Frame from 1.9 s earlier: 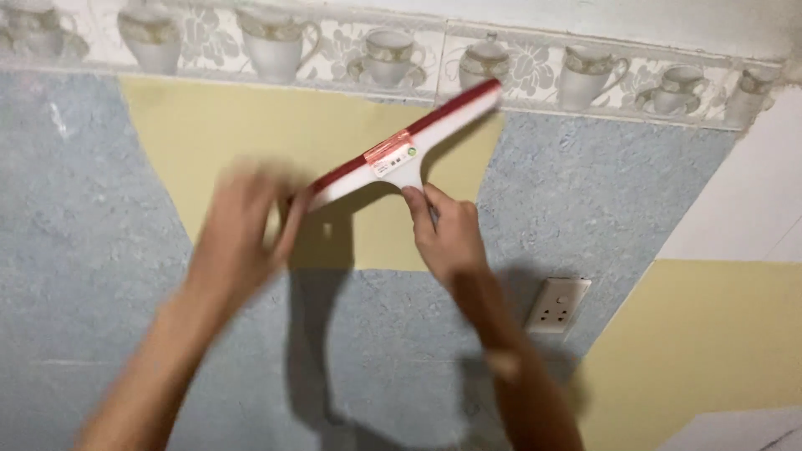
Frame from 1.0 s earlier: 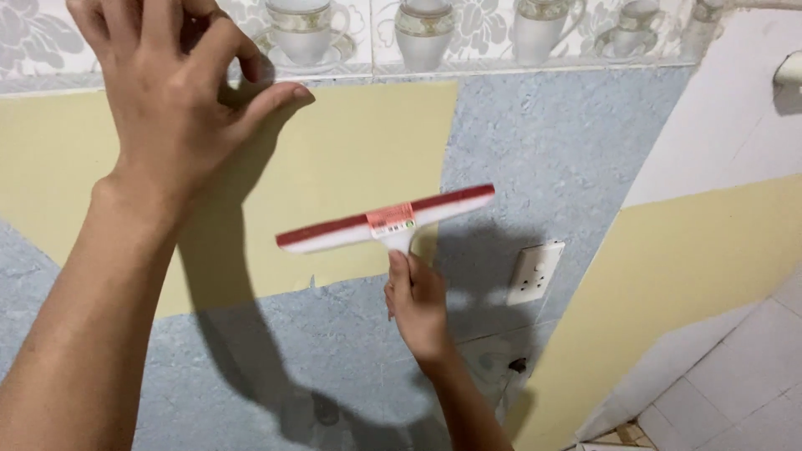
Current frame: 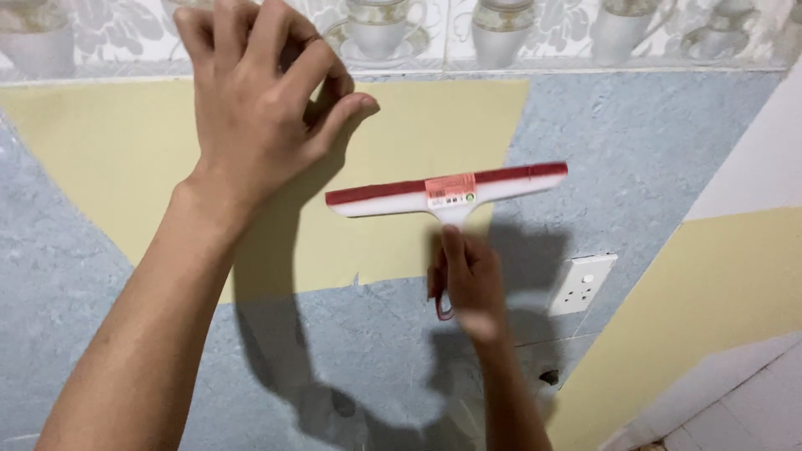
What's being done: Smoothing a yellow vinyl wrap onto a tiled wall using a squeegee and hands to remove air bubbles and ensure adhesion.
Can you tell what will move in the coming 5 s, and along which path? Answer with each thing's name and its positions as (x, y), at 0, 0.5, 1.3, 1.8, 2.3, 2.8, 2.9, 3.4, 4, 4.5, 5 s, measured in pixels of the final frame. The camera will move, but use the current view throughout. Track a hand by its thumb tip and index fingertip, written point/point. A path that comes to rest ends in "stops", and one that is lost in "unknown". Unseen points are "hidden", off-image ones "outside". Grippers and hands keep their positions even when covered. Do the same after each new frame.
red and white squeegee: (451, 195) (441, 292) (409, 322) (439, 175) (446, 292) (347, 259) (362, 223) (298, 227) (58, 245) (423, 210) (370, 216)
left hand: (378, 80)/(322, 84) (378, 88)/(317, 85) (386, 89)/(321, 91) (381, 94)/(321, 86) (344, 98)/(323, 83) (131, 295)/(110, 247) (137, 298)/(113, 243) (152, 294)/(122, 242) (115, 318)/(60, 282) (90, 317)/(58, 288) (97, 307)/(66, 282)
right hand: (447, 228)/(433, 276) (441, 321)/(431, 362) (416, 344)/(419, 391) (442, 214)/(436, 277) (449, 327)/(449, 372) (391, 280)/(417, 281) (391, 246)/(425, 254) (321, 234)/(371, 255) (85, 265)/(164, 264) (452, 228)/(468, 237) (398, 225)/(434, 240)

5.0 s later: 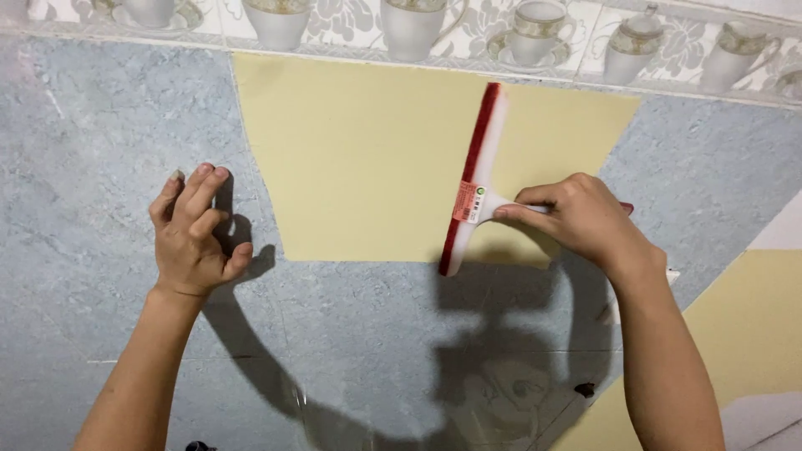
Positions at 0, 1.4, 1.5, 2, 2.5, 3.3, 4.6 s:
red and white squeegee: (474, 203) (456, 227) (465, 239) (448, 226) (379, 142) (375, 272) hidden
left hand: (246, 244)/(224, 220) (279, 233)/(265, 192) (280, 234)/(265, 192) (235, 219)/(252, 187) (223, 216)/(232, 205) (222, 219)/(236, 204) unknown
right hand: (500, 213)/(528, 232) (472, 255)/(473, 286) (480, 268)/(480, 295) (461, 258)/(450, 296) (376, 186)/(362, 217) (388, 307)/(382, 327) unknown

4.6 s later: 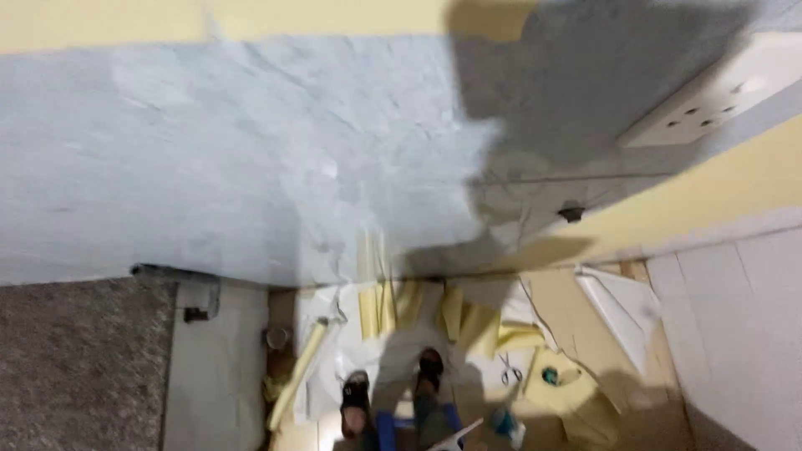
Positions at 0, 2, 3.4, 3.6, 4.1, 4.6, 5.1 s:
red and white squeegee: hidden hidden hidden hidden hidden (198, 376) (242, 325)
small yellow vinyl piece: (452, 313) (432, 313) (425, 362) (451, 369) (425, 424) outside outside

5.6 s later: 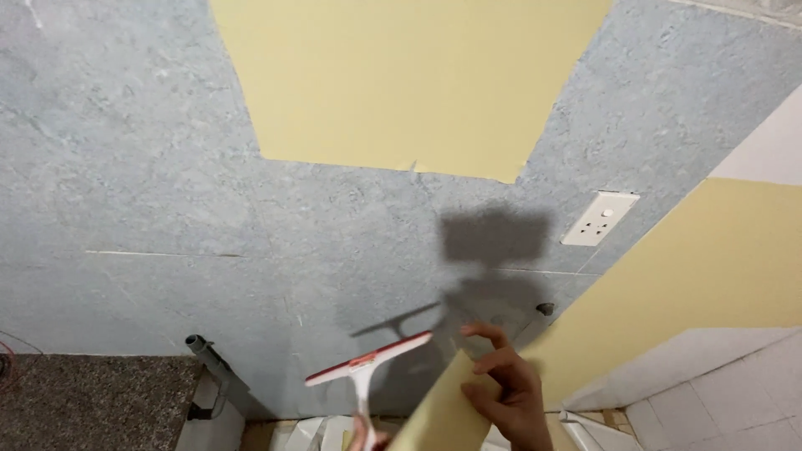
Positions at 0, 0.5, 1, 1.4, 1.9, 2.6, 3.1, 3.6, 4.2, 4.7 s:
red and white squeegee: (284, 351) (258, 359) (211, 330) (103, 351) (55, 291) (143, 155) (144, 158) (146, 159) (147, 158) (144, 165)
small yellow vinyl piece: (445, 411) (410, 417) (374, 419) (368, 399) (343, 269) (346, 198) stops
right hand: (465, 385)/(480, 378) (473, 391)/(472, 350) (423, 366)/(393, 372) (414, 367)/(403, 328) (412, 258)/(420, 259) (409, 187)/(417, 187) (405, 177)/(414, 179) (409, 167)/(417, 171) (412, 165)/(421, 168) (408, 170)/(417, 173)

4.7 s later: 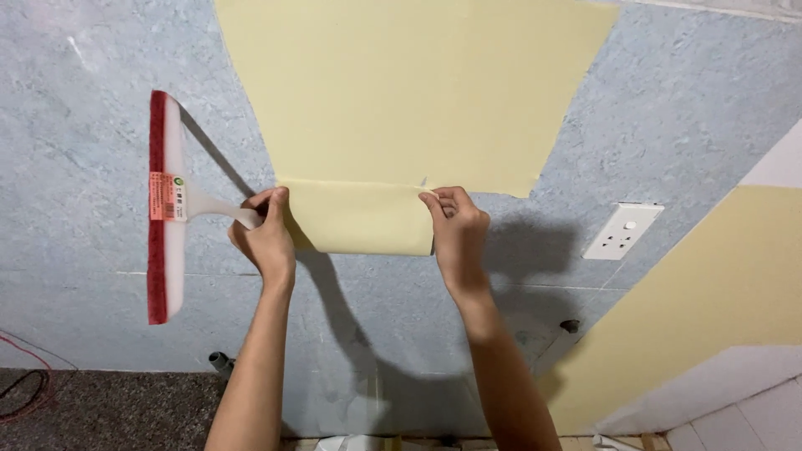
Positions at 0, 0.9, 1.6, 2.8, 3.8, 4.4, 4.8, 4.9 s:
red and white squeegee: (170, 198) (164, 200) (161, 205) (147, 287) (190, 280) (162, 280) (135, 284) (169, 273)
small yellow vinyl piece: (358, 218) (357, 220) (358, 220) (351, 283) (359, 356) (345, 291) (350, 258) (355, 250)
left hand: (283, 187)/(279, 193) (287, 186)/(280, 192) (281, 192)/(279, 200) (301, 246)/(288, 249) (312, 281)/(318, 258) (225, 299)/(288, 289) (285, 258)/(279, 254) (286, 237)/(280, 232)
right hand: (422, 194)/(431, 196) (420, 195)/(430, 198) (418, 206)/(429, 198) (387, 250)/(392, 246) (360, 288)/(363, 284) (404, 249)/(406, 244) (410, 245)/(417, 238) (407, 242)/(419, 234)

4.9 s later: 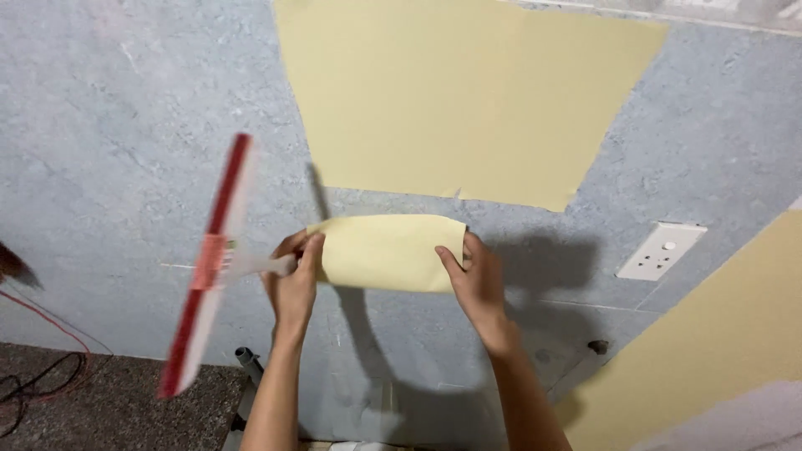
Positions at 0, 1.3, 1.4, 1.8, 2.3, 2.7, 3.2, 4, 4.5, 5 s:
red and white squeegee: (215, 262) (209, 205) stops
small yellow vinyl piece: (386, 252) (391, 225) stops
left hand: (322, 235)/(316, 230) (328, 195)/(318, 200) stops
right hand: (437, 246)/(449, 240) (453, 219)/(457, 225) (454, 216)/(458, 223) (452, 209)/(456, 218) (454, 213)/(460, 220) (453, 212)/(460, 219) (453, 211)/(460, 219) stops

